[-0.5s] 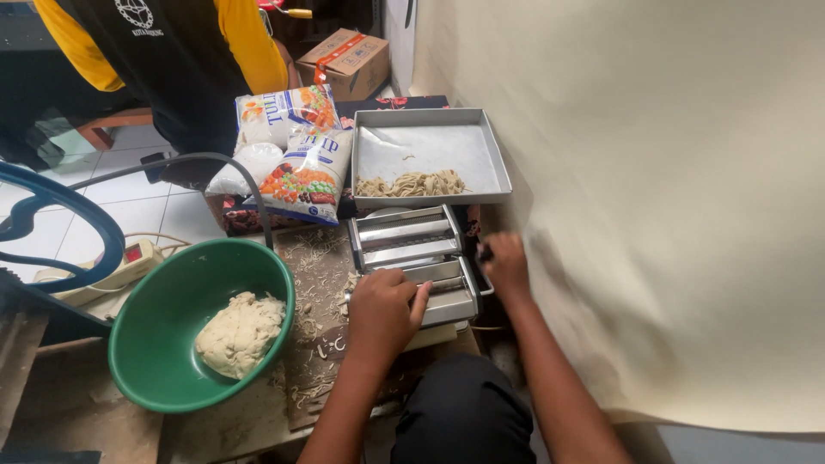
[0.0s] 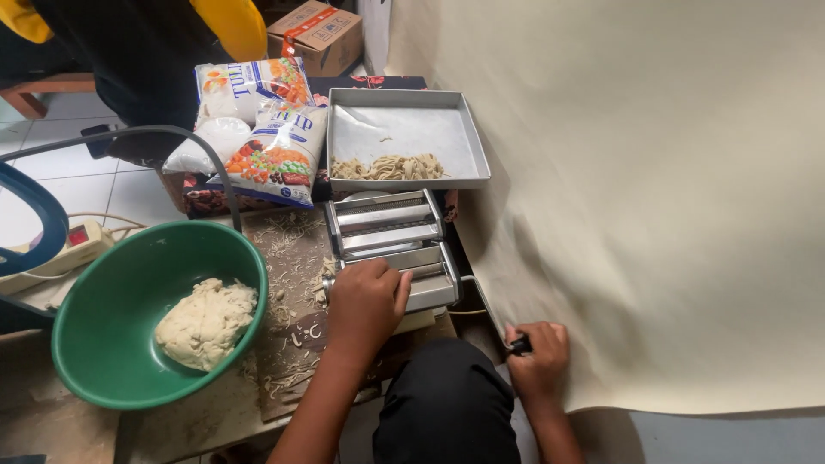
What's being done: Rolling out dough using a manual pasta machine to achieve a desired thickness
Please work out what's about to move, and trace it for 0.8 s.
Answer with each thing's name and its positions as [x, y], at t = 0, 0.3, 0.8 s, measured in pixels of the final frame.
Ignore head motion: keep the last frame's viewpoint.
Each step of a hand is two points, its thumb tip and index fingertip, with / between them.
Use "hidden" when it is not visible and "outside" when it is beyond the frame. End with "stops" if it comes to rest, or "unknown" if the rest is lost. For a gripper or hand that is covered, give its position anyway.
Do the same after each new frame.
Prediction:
metal pasta machine crank with black grip: [498, 327] [515, 296] [478, 228]
right hand: [506, 326]/[517, 337] [529, 278]/[543, 288] [486, 212]/[490, 201]

